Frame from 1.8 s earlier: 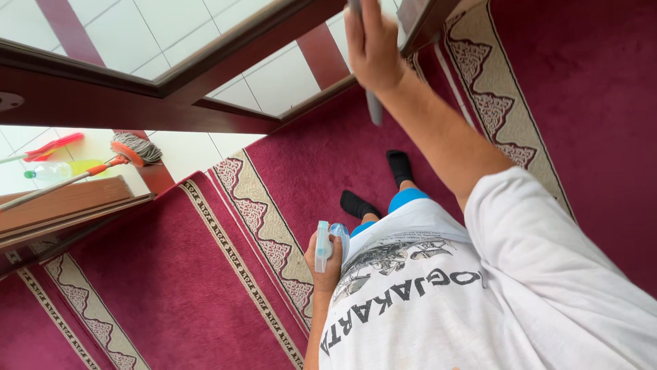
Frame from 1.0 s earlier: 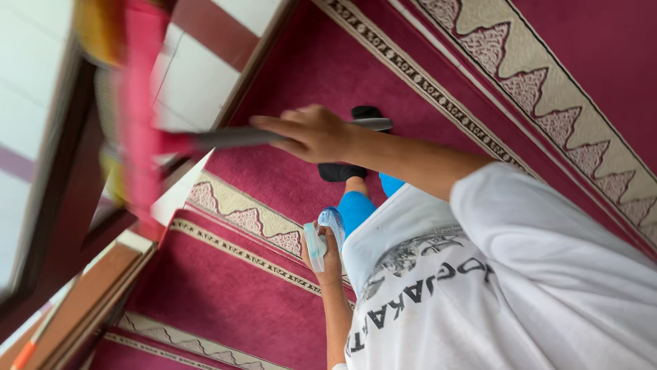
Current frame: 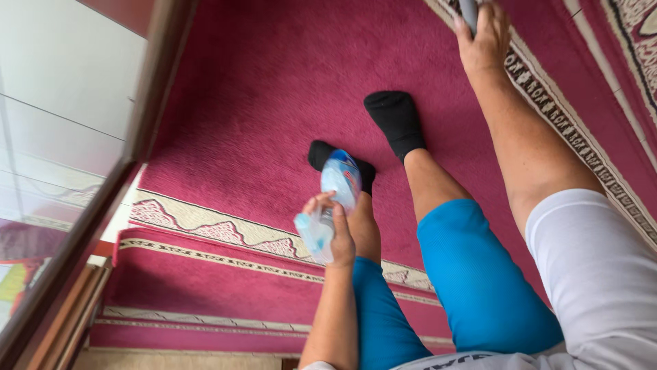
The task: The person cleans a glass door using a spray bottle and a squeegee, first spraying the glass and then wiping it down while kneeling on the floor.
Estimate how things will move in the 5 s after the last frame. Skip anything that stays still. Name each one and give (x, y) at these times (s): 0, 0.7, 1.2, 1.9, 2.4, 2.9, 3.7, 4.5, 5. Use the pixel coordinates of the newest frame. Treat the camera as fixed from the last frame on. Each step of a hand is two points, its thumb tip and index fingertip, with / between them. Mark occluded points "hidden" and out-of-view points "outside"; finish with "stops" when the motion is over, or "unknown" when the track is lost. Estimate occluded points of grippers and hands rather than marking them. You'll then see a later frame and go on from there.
clear blue spray bottle: (333, 200) (289, 102) (242, 140) (242, 140) (242, 140) (277, 188) outside outside outside
pink squeegee with gray handle: (468, 10) hidden hidden outside outside (515, 49) (543, 49) outside outside
left hand: (337, 207)/(315, 198) (292, 115)/(248, 123) (281, 107)/(247, 136) (316, 119)/(271, 141) (294, 146)/(277, 147) (310, 128)/(267, 111) (146, 359)/(124, 351) outside unknown

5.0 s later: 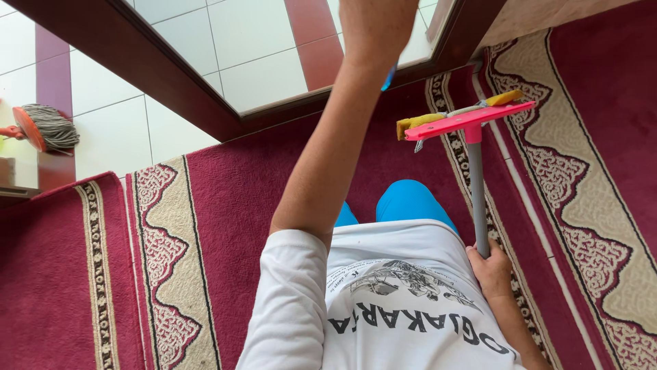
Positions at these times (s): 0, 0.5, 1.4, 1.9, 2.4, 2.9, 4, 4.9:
clear blue spray bottle: (281, 68) (300, 61) (352, 186) (355, 177) (355, 178) (355, 179) (356, 177) (374, 190)
pink squeegee with gray handle: (475, 170) (466, 163) outside outside (386, 54) (438, 1) outside (303, 50)
right hand: (469, 248)/(476, 249) (468, 242)/(474, 243) (340, 48)/(354, 10) (360, 72)/(368, 38) (371, 130)/(379, 103) (407, 63)/(425, 27) (381, 42)/(400, 2) (367, 184)/(363, 157)

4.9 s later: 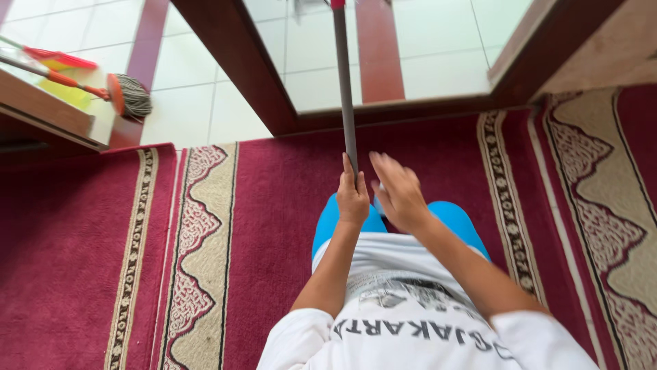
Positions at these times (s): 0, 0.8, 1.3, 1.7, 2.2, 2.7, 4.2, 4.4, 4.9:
pink squeegee with gray handle: (343, 62) (315, 25) (303, 5) (310, 3) (327, 41) (343, 22) (418, 34) (491, 29) (401, 44)
left hand: (361, 174)/(342, 154) (338, 142)/(321, 123) (332, 121)/(315, 104) (335, 75)/(314, 55) (351, 150)/(335, 132) (360, 140)/(345, 120) (432, 167)/(411, 139) (465, 170)/(465, 148) (395, 207)/(392, 185)
right hand: (377, 186)/(377, 159) (413, 208)/(411, 194) (416, 214)/(412, 203) (416, 212)/(412, 202) (417, 209)/(413, 202) (417, 205)/(413, 198) (428, 206)/(441, 177) (469, 168)/(495, 139) (429, 170)/(446, 147)

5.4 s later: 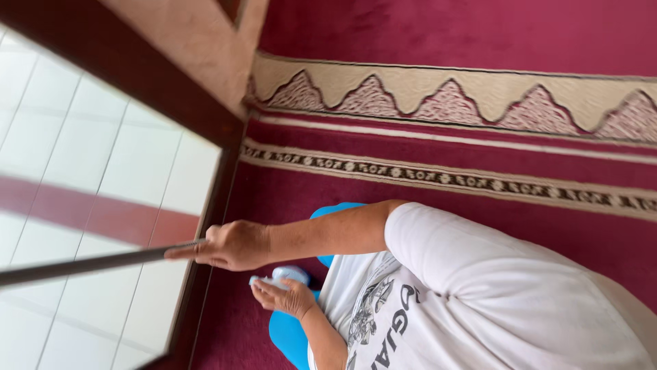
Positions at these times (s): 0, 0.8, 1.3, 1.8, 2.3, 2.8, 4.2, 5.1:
clear blue spray bottle: (284, 276) (258, 271) (260, 271) (258, 271) (258, 269) stops
pink squeegee with gray handle: (67, 269) (78, 193) (102, 158) (137, 150) (94, 171) (66, 198) (58, 205) (54, 227)
left hand: (282, 282)/(253, 281) (264, 273)/(238, 270) (266, 275)/(244, 269) (266, 275)/(243, 269) (266, 275)/(243, 269) (267, 274)/(244, 269) stops
right hand: (199, 268)/(170, 254) (190, 226)/(164, 208) (195, 201)/(172, 178) (264, 211)/(250, 190) (234, 229)/(216, 211) (180, 237)/(155, 217) (171, 250)/(147, 226) (217, 264)/(193, 252)

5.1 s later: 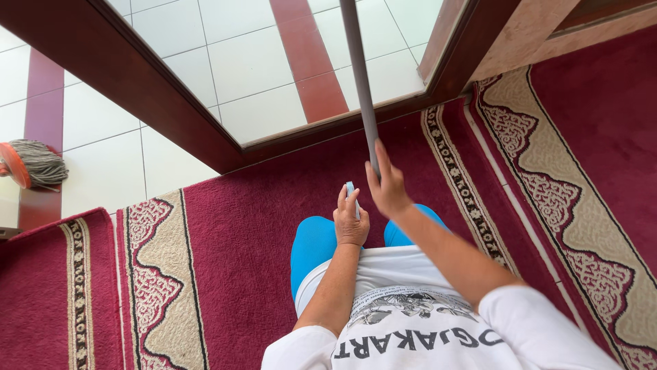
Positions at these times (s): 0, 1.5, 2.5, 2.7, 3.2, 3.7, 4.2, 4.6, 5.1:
pink squeegee with gray handle: (353, 36) (374, 73) (404, 18) (408, 15) (368, 16) (341, 65) (339, 46) (346, 44) (340, 93)
left hand: (361, 210)/(359, 190) (361, 211)/(359, 191) (360, 210)/(357, 190) (360, 210)/(357, 190) (360, 211)/(357, 190) (360, 210)/(357, 190) (360, 211)/(358, 192) (363, 208)/(356, 188) (349, 204)/(333, 183)
right hand: (367, 167)/(378, 145) (373, 194)/(386, 172) (384, 142)/(400, 114) (384, 131)/(403, 103) (367, 148)/(382, 123) (365, 193)/(374, 169) (356, 179)/(366, 156) (353, 152)/(365, 126) (361, 201)/(366, 168)

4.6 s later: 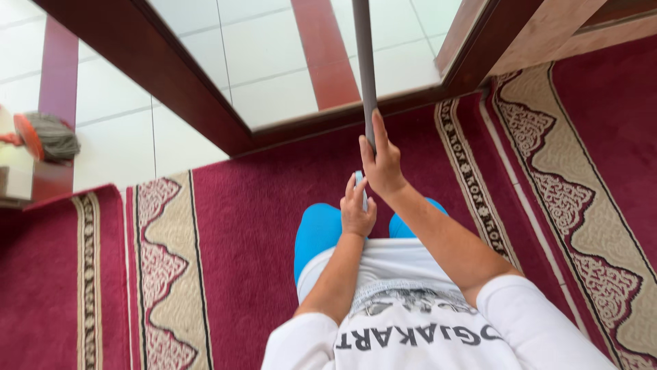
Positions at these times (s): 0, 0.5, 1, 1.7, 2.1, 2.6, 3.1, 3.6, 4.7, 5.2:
pink squeegee with gray handle: (363, 29) (354, 79) (338, 95) (281, 74) (249, 76) (254, 90) (259, 86) (289, 77) (364, 83) (364, 71)
left hand: (371, 199)/(365, 178) (357, 194)/(342, 172) (363, 198)/(350, 178) (310, 187)/(293, 171) (276, 143)/(255, 125) (282, 194)/(266, 178) (283, 181)/(266, 163) (289, 157)/(277, 136) (384, 190)/(365, 168) (373, 193)/(358, 166)
right hand: (363, 140)/(378, 114) (369, 191)/(376, 158) (372, 187)/(365, 169) (397, 209)/(391, 197) (397, 208)/(392, 198) (397, 212)/(393, 205) (399, 211)/(394, 205) (399, 215)/(396, 208) (386, 222)/(395, 190) (371, 182)/(386, 156)

